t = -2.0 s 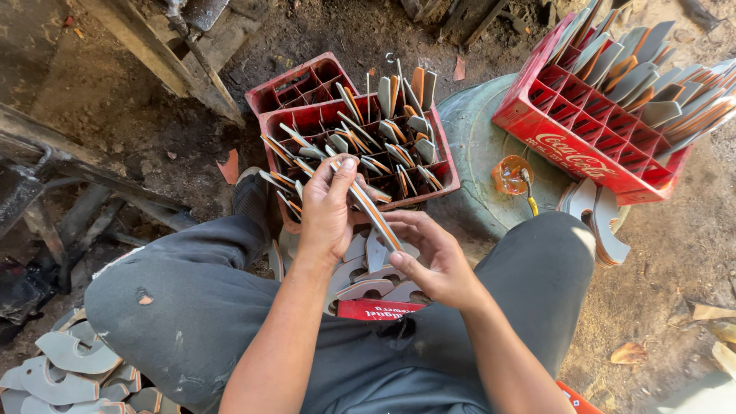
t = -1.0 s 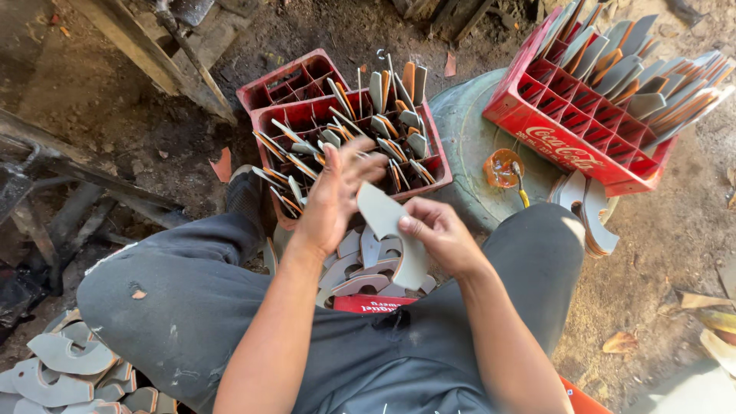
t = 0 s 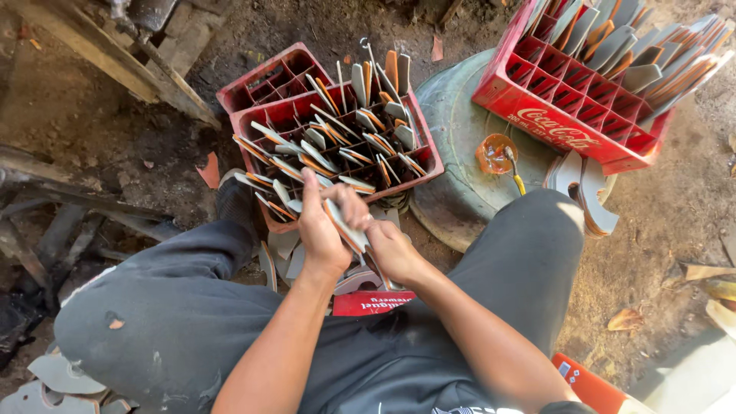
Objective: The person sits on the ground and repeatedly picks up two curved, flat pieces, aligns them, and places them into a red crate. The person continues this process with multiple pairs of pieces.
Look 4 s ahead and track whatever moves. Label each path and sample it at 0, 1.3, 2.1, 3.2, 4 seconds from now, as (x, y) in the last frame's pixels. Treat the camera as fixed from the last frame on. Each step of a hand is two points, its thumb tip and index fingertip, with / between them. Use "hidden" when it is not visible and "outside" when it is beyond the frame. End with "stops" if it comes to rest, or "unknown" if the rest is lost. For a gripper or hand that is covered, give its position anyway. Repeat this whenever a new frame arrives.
stack of curved gray and orange pieces: (348, 228) (357, 252) (356, 254) stops
stack of curved gray and orange pieces: (322, 94) (331, 88) (330, 92) (302, 43) (263, 73)
left hand: (297, 168)/(335, 216) (347, 101)/(320, 63) (341, 104)/(336, 78) (297, 24)/(296, 17) (238, 22)/(267, 32)
right hand: (366, 216)/(357, 242) (361, 271)/(362, 265) (356, 268)/(357, 262) (358, 195)/(356, 193) (340, 101)/(345, 101)

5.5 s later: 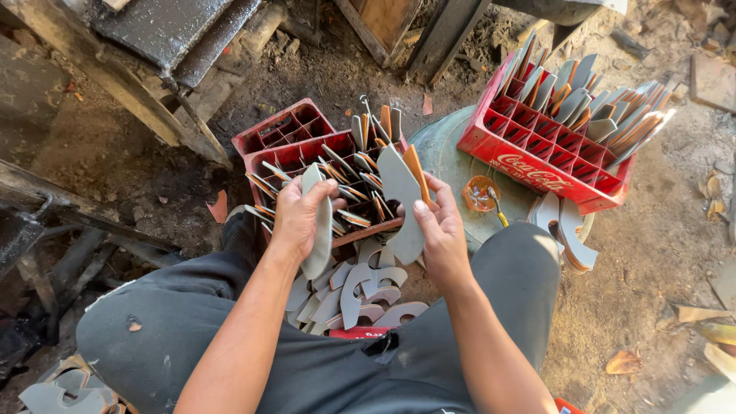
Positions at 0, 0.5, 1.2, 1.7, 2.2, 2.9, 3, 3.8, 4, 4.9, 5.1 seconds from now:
stack of curved gray and orange pieces: (319, 221) (358, 221) (354, 223) (356, 216) (345, 219) (346, 221) (347, 222) (344, 225) (343, 223) (356, 214) (363, 211)
left hand: (331, 181)/(328, 177) (312, 172)/(339, 178) (330, 174)/(342, 188) (328, 171)/(334, 174) (330, 177)/(336, 167) (321, 172)/(346, 158) (332, 178)/(345, 159) (326, 175)/(338, 167) (318, 173)/(330, 165) (336, 186)/(337, 183) (331, 177)/(333, 174)
right hand: (416, 205)/(418, 175) (382, 226)/(376, 198) (355, 248)/(377, 214) (357, 247)/(361, 239) (360, 261)/(361, 219) (358, 288)/(353, 227) (358, 289)/(353, 228) (360, 291)/(352, 229) (365, 296)/(358, 229) (362, 228)/(369, 217) (379, 229)/(385, 220)

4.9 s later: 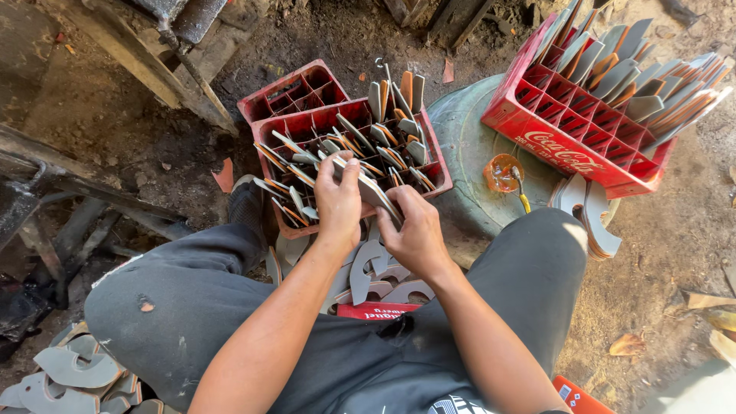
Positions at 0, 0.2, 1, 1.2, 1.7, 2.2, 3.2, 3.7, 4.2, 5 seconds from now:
stack of curved gray and orange pieces: (373, 192) (381, 190) (362, 236) (376, 256) (358, 252) (359, 261) (359, 252) stops
stack of curved gray and orange pieces: (378, 99) (378, 99) (378, 99) (378, 99) (378, 99) (378, 99) (378, 99) (372, 99) (374, 102) (402, 134)
left hand: (352, 161)/(353, 157) (348, 153)/(350, 147) (341, 188)/(357, 235) (382, 210)/(378, 221) (321, 170)/(338, 220) (279, 126)/(275, 123) (337, 119)/(329, 102) (380, 117)/(368, 80) (380, 109)/(372, 98) (389, 102)/(396, 114)
right hand: (379, 209)/(387, 197) (397, 210)/(404, 201) (381, 230)/(371, 262) (376, 243)/(368, 268) (369, 239)/(367, 274) (383, 248)/(380, 240) (376, 275)/(369, 265) (371, 281)/(371, 265) (364, 278)/(365, 264) (410, 186)/(432, 172)

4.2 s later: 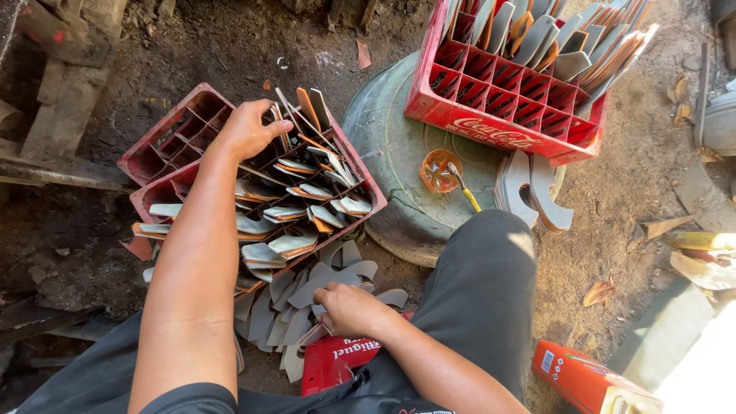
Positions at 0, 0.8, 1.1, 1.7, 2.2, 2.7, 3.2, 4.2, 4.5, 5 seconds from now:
stack of curved gray and orange pieces: (279, 122) (297, 189) (321, 230) (299, 274) (299, 275) (284, 294) (293, 295) (291, 302) (293, 307) (295, 296)
left hand: (289, 127)/(278, 114) (275, 148)/(294, 152) (307, 199)/(304, 190) (187, 252)/(224, 241) (236, 245)/(253, 244) (210, 263)/(252, 252) (226, 251)/(244, 238) (257, 264)/(258, 219) (254, 257)/(263, 227) (252, 252)/(254, 236)
right hand: (321, 320)/(320, 303) (322, 250)/(343, 228) (338, 258)/(349, 253) (349, 272)/(362, 271) (317, 283)/(342, 270) (310, 302)/(313, 265) (302, 321)/(296, 285) (324, 361)/(305, 298) (341, 374)/(314, 302) (334, 375)/(319, 320)

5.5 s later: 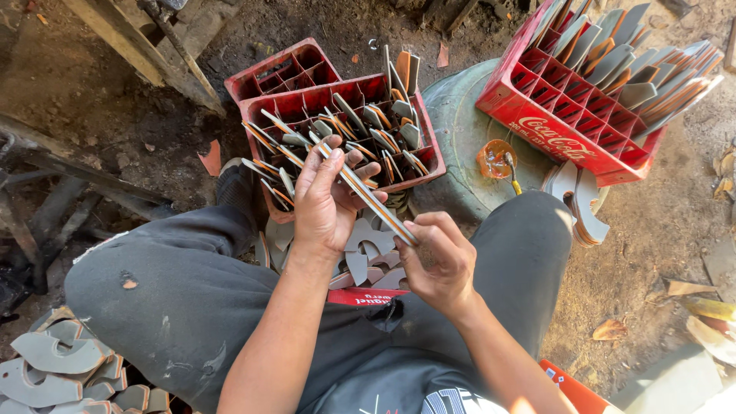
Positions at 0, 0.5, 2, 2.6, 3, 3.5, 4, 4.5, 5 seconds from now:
stack of curved gray and orange pieces: (368, 195) (383, 192) (368, 234) (360, 244) (358, 237) (368, 227) stops
left hand: (335, 155)/(337, 141) (382, 176)/(373, 155) (324, 163)/(351, 185) (312, 163)/(328, 197) (267, 138)/(276, 142) (320, 160)/(320, 161) (339, 173)/(333, 169) (344, 175)/(337, 171) (389, 69)/(367, 44)
right hand: (398, 239)/(405, 226) (386, 204)/(388, 191) (380, 219)/(366, 249) (367, 221)/(358, 253) (382, 225)/(386, 227) (419, 84)/(431, 79) (409, 80)/(429, 61) (392, 80)/(396, 80) (414, 108)/(418, 109)

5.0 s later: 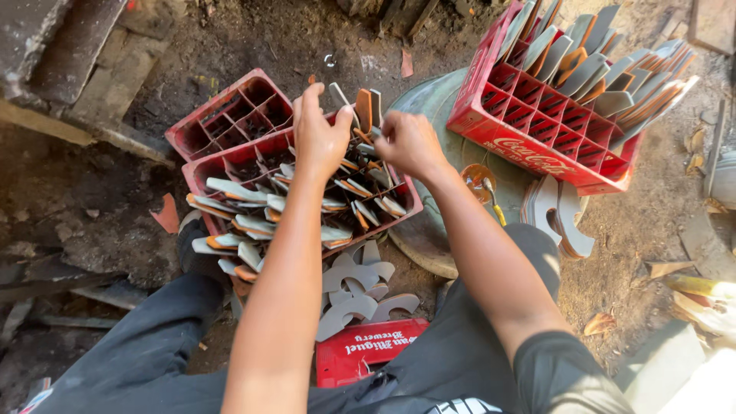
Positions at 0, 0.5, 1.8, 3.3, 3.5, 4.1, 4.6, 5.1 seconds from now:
stack of curved gray and orange pieces: (366, 112) (365, 110) (371, 158) (384, 283) (364, 285) (359, 304) (364, 284) (355, 300)
left hand: (349, 106)/(320, 80) (375, 108)/(352, 67) (310, 95)/(326, 83) (281, 229)/(301, 227) (260, 221)/(295, 231) (294, 223)/(314, 249) (330, 231)/(334, 208) (305, 227)/(330, 205)
right hand: (381, 142)/(387, 142) (376, 116)/(378, 114) (384, 173)/(393, 167) (411, 253)/(430, 238) (386, 277)/(400, 251) (355, 305)/(368, 261) (361, 295)/(368, 285) (383, 325)/(370, 284)

